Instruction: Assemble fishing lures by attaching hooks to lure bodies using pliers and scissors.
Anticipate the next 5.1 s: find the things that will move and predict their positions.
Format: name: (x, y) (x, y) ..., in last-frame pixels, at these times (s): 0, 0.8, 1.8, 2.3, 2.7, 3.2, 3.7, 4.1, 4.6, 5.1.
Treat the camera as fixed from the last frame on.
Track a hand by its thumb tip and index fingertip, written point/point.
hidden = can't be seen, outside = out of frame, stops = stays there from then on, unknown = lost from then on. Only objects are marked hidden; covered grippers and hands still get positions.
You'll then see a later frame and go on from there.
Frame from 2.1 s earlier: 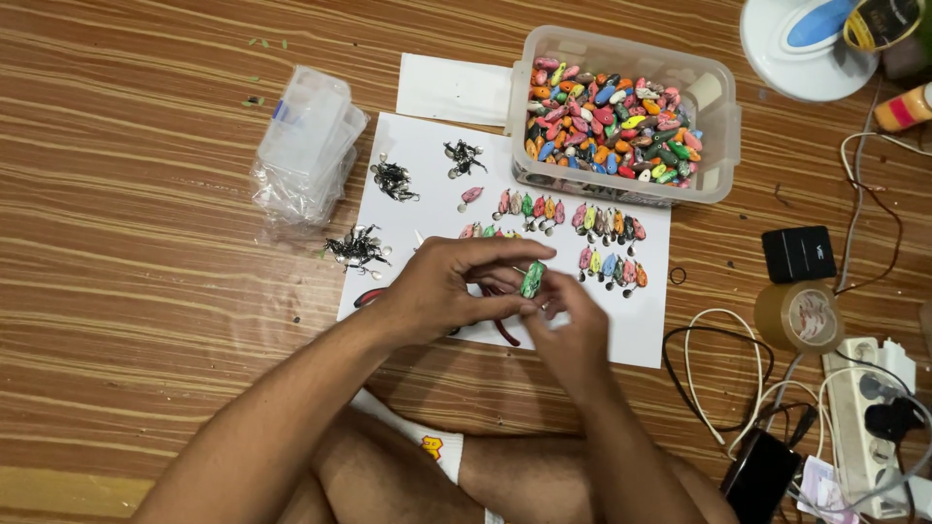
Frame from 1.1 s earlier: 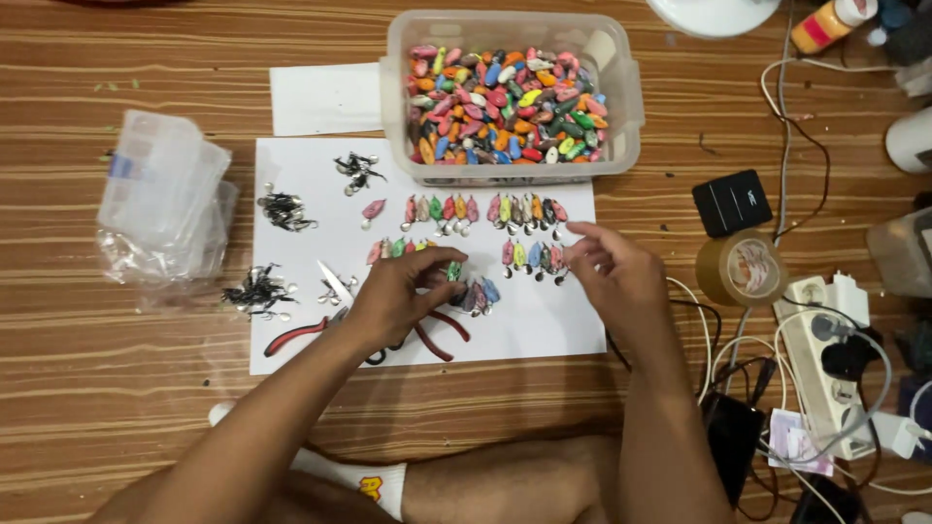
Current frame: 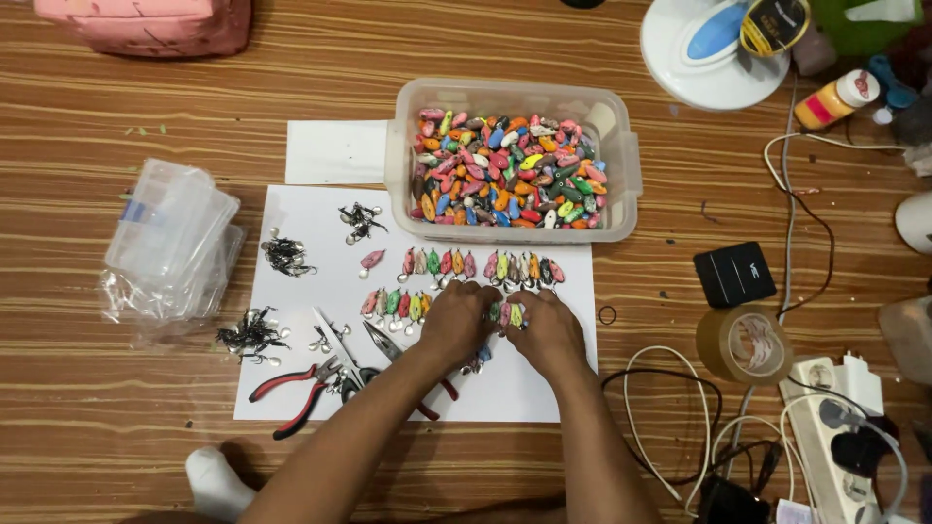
clear plastic tub of lure bodies: (513, 162) (513, 162) (513, 162) (524, 177) (521, 179) (528, 183) (524, 184) (524, 180) (529, 170) (530, 172)
left hand: (491, 327)/(496, 300) (330, 331)/(336, 303) (402, 290)/(412, 236) (417, 301)/(430, 244) (415, 307)/(431, 250) (415, 310)/(432, 251) (418, 307)/(432, 255) (416, 304)/(432, 252) stops
right hand: (508, 327)/(510, 304) (524, 320)/(533, 295) (526, 258)/(533, 239) (525, 270)/(534, 249) (527, 270)/(526, 253) (507, 249)/(496, 232) (468, 258)/(449, 244) (490, 247)/(488, 232) (465, 235)/(473, 219) (477, 240)/(463, 220)

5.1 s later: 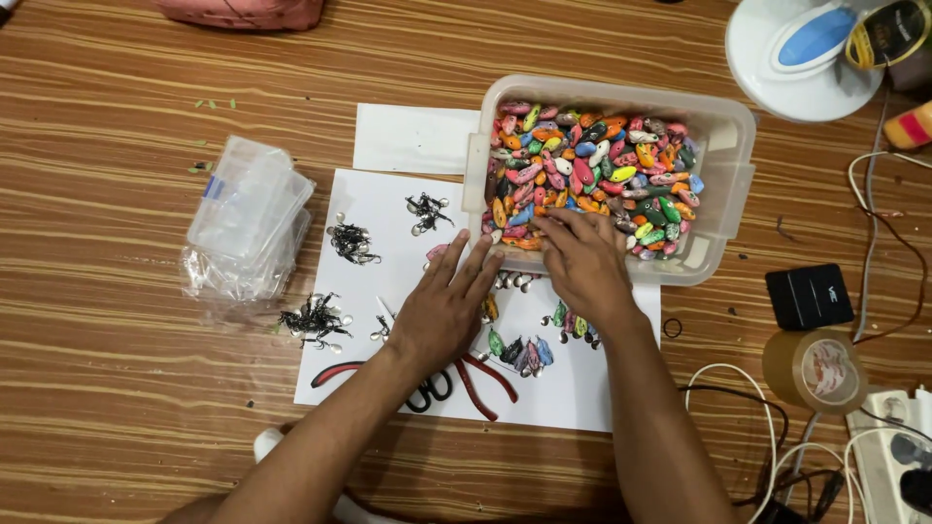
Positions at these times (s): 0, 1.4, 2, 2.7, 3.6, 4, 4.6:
light blue lure body: (521, 215) (524, 215) (600, 205) (637, 219) (649, 293) (635, 287) (655, 290)
right hand: (548, 246)/(533, 224) (529, 246)/(519, 227) (598, 215)/(604, 202) (634, 232)/(647, 222) (644, 304)/(656, 296) (632, 301)/(644, 295) (653, 297)/(668, 294)

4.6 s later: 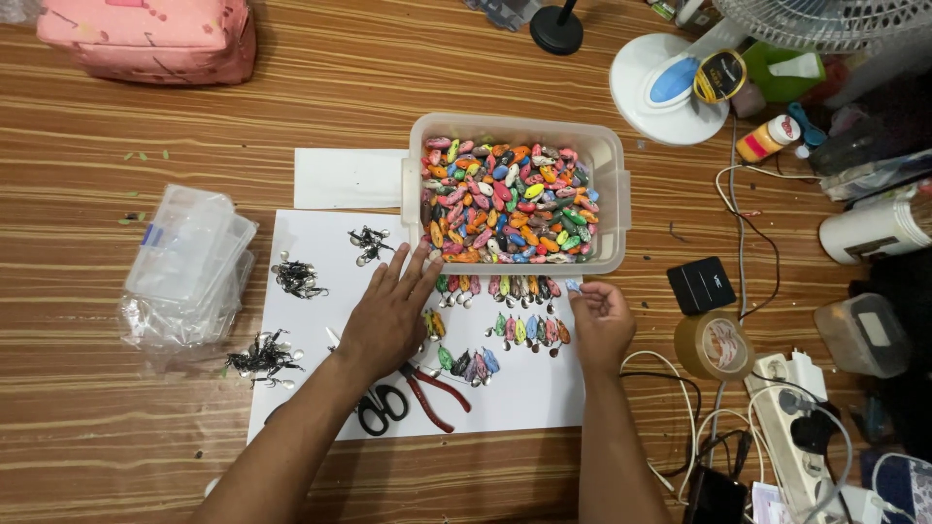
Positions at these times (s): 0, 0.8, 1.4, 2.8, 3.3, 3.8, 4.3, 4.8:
light blue lure body: (572, 287) (511, 287) (476, 312) (448, 326) stops
left hand: (417, 319)/(440, 259) (409, 316)/(438, 259) (402, 307)/(436, 268) (393, 297)/(436, 263) (398, 306)/(435, 269) (388, 295)/(429, 260) stops
right hand: (572, 294)/(584, 289) (512, 303)/(514, 292) (481, 326)/(468, 300) (481, 309)/(475, 303) (532, 263)/(530, 250) (522, 260)/(520, 252) (521, 263)/(516, 255) (538, 258)/(539, 248)

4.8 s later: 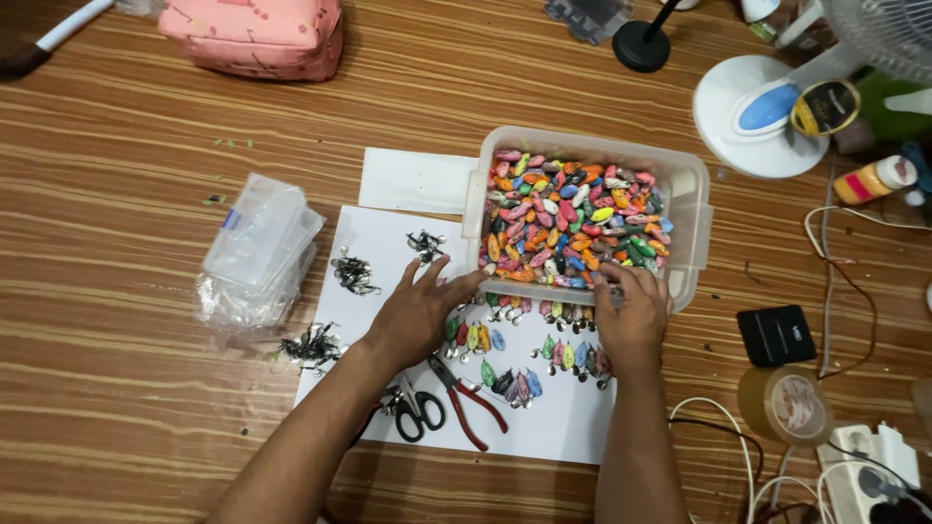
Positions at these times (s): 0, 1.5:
right hand: (599, 283)/(600, 272) (555, 281)/(557, 256)

